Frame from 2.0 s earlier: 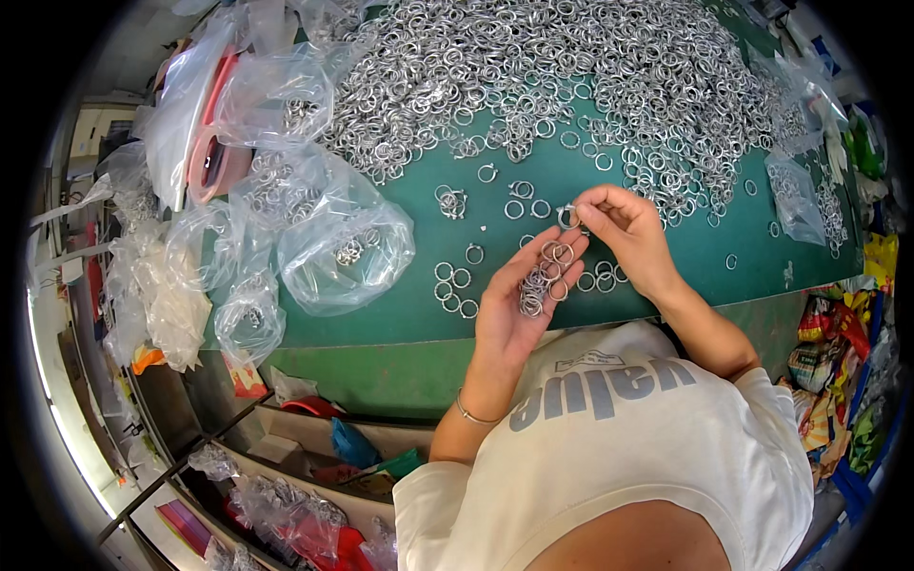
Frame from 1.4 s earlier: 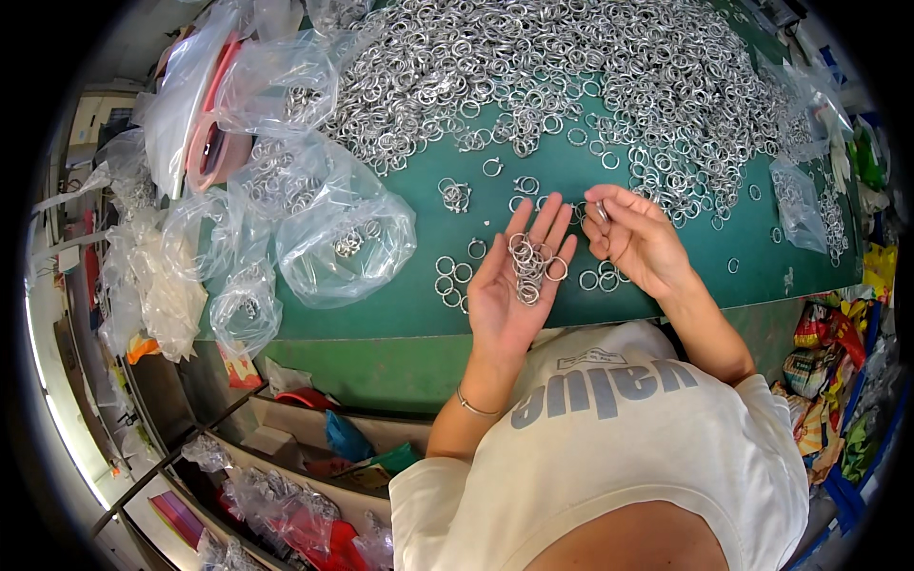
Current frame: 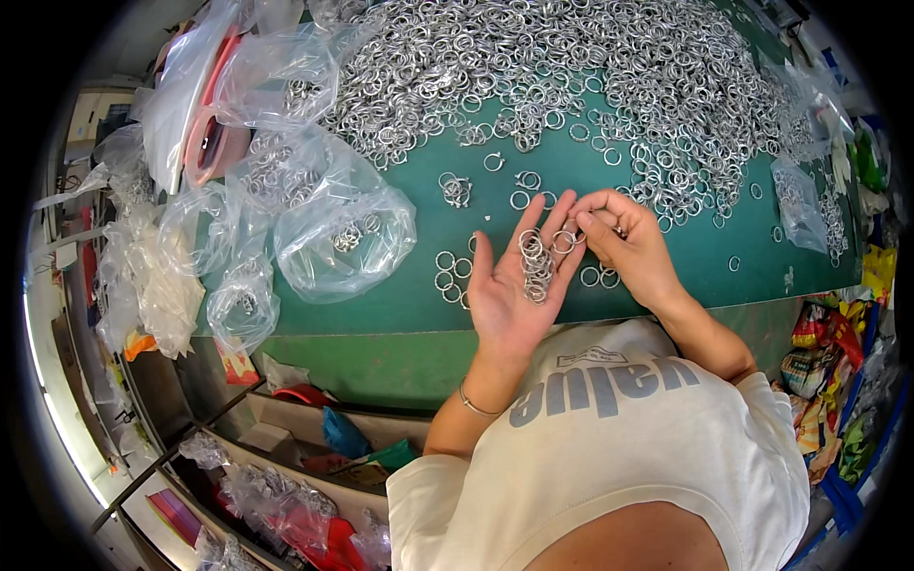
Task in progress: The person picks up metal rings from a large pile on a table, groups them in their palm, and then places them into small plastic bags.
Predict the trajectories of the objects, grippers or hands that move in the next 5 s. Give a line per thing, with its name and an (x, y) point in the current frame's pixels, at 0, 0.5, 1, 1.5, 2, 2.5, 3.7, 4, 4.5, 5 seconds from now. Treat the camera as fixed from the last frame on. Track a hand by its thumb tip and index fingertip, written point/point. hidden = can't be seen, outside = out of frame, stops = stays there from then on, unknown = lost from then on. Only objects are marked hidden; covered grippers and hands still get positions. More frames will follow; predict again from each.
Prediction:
bunch of silver rings: (537, 264) (549, 237) (548, 241) (548, 233) (545, 233) (542, 233) (542, 314) (535, 318) (633, 243) (797, 252)
silver ring: hidden hidden hidden hidden hidden (612, 215) (531, 236) (519, 242) (499, 243) (499, 243)
right hand: (579, 220)/(570, 218) (561, 254)/(564, 240) (572, 225)/(568, 209) (561, 250)/(562, 230) (576, 208)/(567, 220) (632, 160)/(593, 183) (549, 228)/(525, 217) (522, 233)/(498, 220) (631, 197)/(601, 191) (805, 246)/(800, 232)

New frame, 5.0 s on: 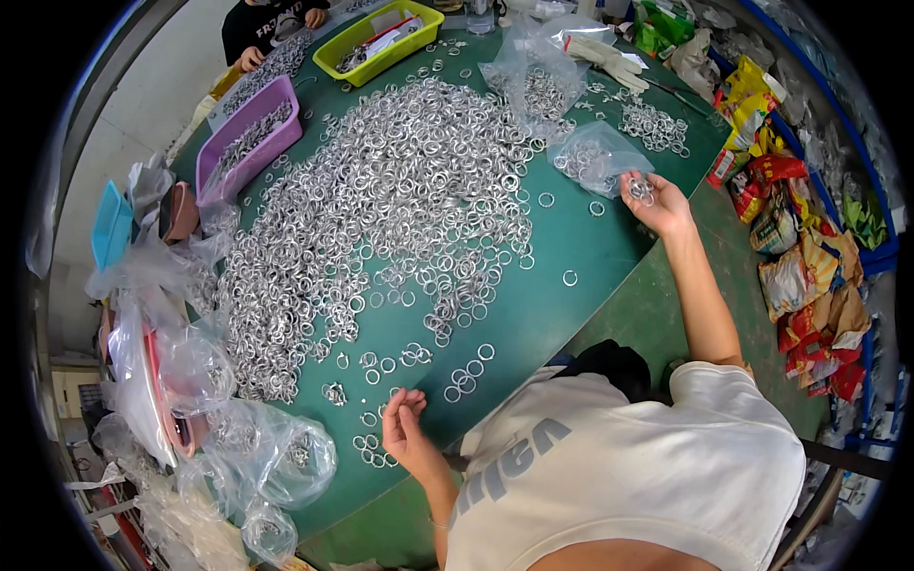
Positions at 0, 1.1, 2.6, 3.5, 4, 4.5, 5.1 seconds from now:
left hand: (401, 406)/(404, 390) (438, 391)/(441, 377) (461, 390)/(459, 370) (459, 391)/(459, 373) (458, 390)/(458, 372) (447, 385)/(444, 368) (571, 179)/(561, 165)
right hand: (643, 175)/(629, 170) (605, 171)/(596, 155) (597, 187)/(587, 178) (570, 186)/(569, 169) (598, 170)/(591, 168) (659, 207)/(649, 203) (622, 172)/(625, 182)

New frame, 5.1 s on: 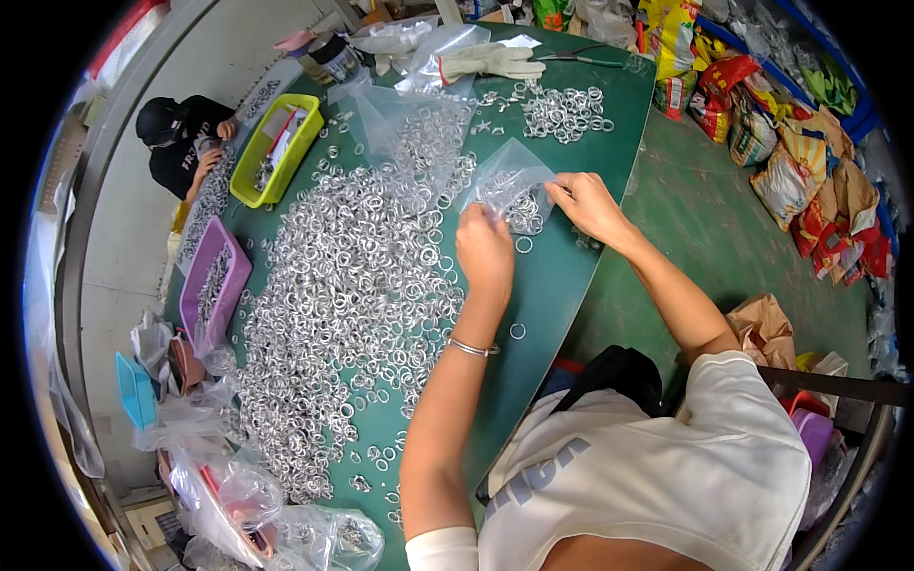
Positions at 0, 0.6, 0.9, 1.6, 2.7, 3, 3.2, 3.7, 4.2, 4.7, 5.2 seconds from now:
small clear zip bag of rings: (510, 190) (487, 212) (473, 235) (492, 255) (495, 269) (496, 270) (496, 270) (496, 268) (495, 268) (488, 256) (487, 167)
left hand: (496, 217)/(481, 205) (456, 220)/(444, 203) (477, 246)/(472, 230) (494, 282)/(504, 248) (505, 351)/(519, 306) (497, 337)/(515, 295) (508, 323)/(523, 281) (520, 298)/(529, 255) (503, 332)/(512, 300) (452, 273)/(441, 263) (448, 162)/(443, 160)
right hand: (547, 185)/(557, 191) (516, 182)/(533, 202) (508, 224)/(533, 230) (530, 282)/(543, 282) (534, 326)/(543, 326) (536, 327)/(541, 325) (537, 327)/(545, 328) (539, 329)/(544, 329) (537, 328)/(544, 328) (523, 264)/(535, 280) (531, 148)/(541, 164)

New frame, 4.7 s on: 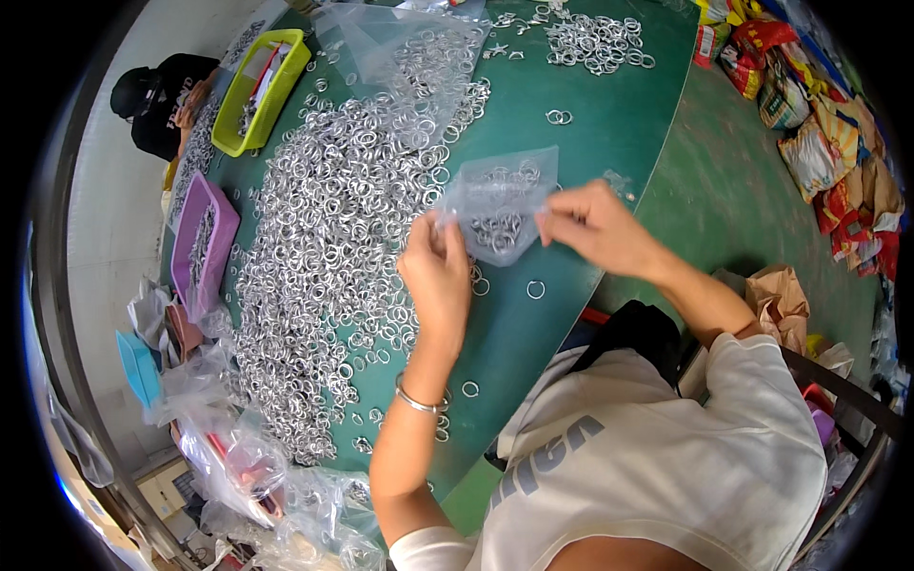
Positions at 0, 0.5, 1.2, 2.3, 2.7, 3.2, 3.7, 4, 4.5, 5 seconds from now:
small clear zip bag of rings: (498, 206) (497, 100) (523, 129) (523, 129) (523, 129) (533, 111) (524, 145) stops
silver ring: hidden hidden (546, 215) (450, 390) (464, 394) (482, 399) (487, 397) (491, 393) (517, 334) (515, 321)
silver ring: hidden hidden hidden hidden hidden hidden (530, 139) (535, 206) (520, 293) (520, 312)
left hand: (455, 223)/(443, 212) (448, 94)/(442, 92) (495, 240)/(489, 213) (438, 391)/(449, 385) (472, 397)/(475, 394) (486, 403)/(473, 384) (490, 401)/(475, 378) (486, 390)/(486, 365) (498, 328)/(516, 303) (515, 324)/(513, 291)
right hand: (541, 217)/(554, 235) (551, 79)/(562, 98) (555, 219)/(523, 203) (468, 393)/(443, 382) (556, 148)/(526, 131) (528, 109)/(529, 101) (538, 140)/(540, 140) (542, 191)/(536, 206) (527, 277)/(520, 284) (539, 317)/(527, 311)

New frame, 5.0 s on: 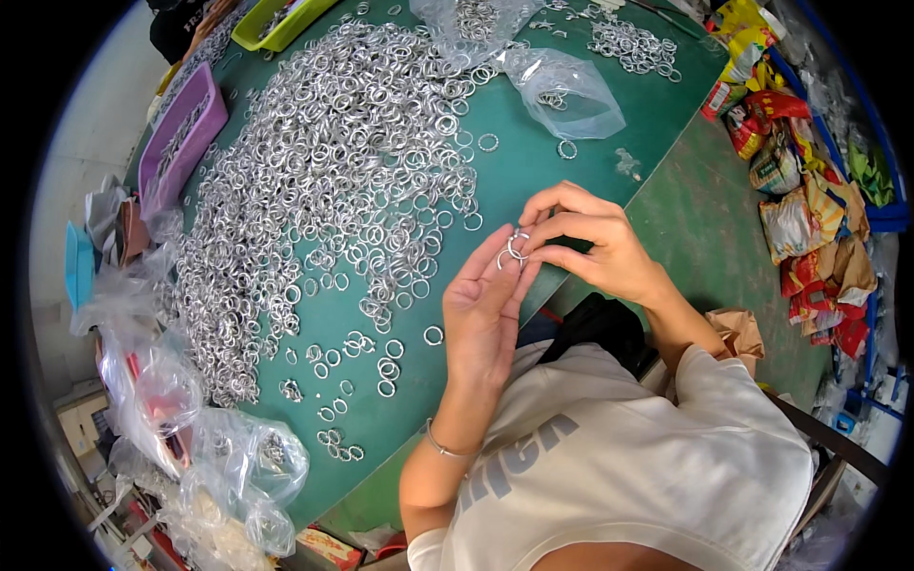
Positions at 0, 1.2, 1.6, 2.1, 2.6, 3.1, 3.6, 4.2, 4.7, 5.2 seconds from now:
silver ring: (347, 387) (347, 387) (347, 387) (347, 387) (347, 387) (347, 387) (363, 407) hidden hidden hidden
silver ring: (508, 260) hidden hidden hidden (456, 337) (392, 454) (374, 434) (380, 435) hidden hidden
left hand: (511, 258)/(510, 230) (503, 270)/(513, 255) (505, 273)/(513, 256) (496, 274)/(506, 256) (449, 327)/(448, 296) (392, 452)/(375, 429) (356, 433)/(359, 403) (359, 429)/(367, 405) (367, 438)/(371, 420) (284, 459)/(283, 442)
right hand: (538, 256)/(530, 244) (573, 95)/(566, 83) (594, 117)/(584, 122) (582, 115)/(591, 80) (568, 144)/(566, 122) (371, 392)/(346, 384) (358, 405)/(350, 399) (354, 400)/(342, 395) (348, 405)/(343, 401) (330, 375)/(318, 366)

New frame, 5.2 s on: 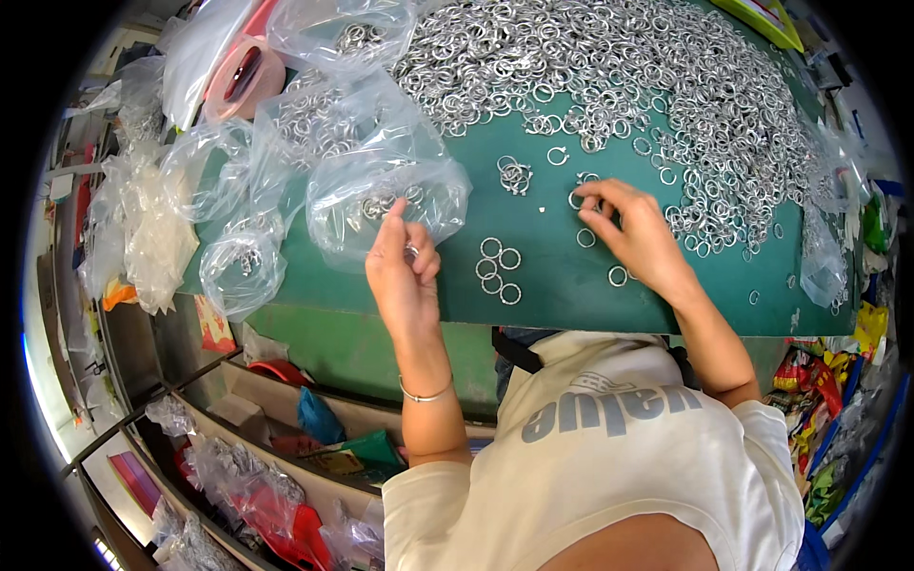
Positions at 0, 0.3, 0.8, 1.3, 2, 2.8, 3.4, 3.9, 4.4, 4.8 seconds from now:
silver ring with a stud: (557, 156) (560, 155) (556, 287) hidden hidden hidden hidden hidden hidden hidden
silver ring: hidden hidden hidden (614, 215) (617, 237) (629, 270) (826, 299) hidden hidden hidden
silver ring: hidden hidden hidden hidden hidden hidden hidden hidden (638, 217) (660, 243)
left hand: (406, 220)/(417, 203) (536, 248)/(547, 228) (557, 244)/(575, 253) (575, 247)/(587, 244) (596, 249)/(602, 243) (618, 264)/(624, 266) (606, 263)/(611, 259) (593, 281)/(603, 266) (593, 279)/(602, 270) (620, 272)/(616, 248)
right hand: (584, 214)/(580, 195) (571, 170)/(567, 151) (594, 250)/(587, 230) (613, 211)/(612, 204) (624, 237)/(613, 222) (644, 267)/(633, 257) (832, 297)/(825, 289) (852, 285)/(854, 276) (638, 237)/(650, 228) (667, 239)/(655, 241)

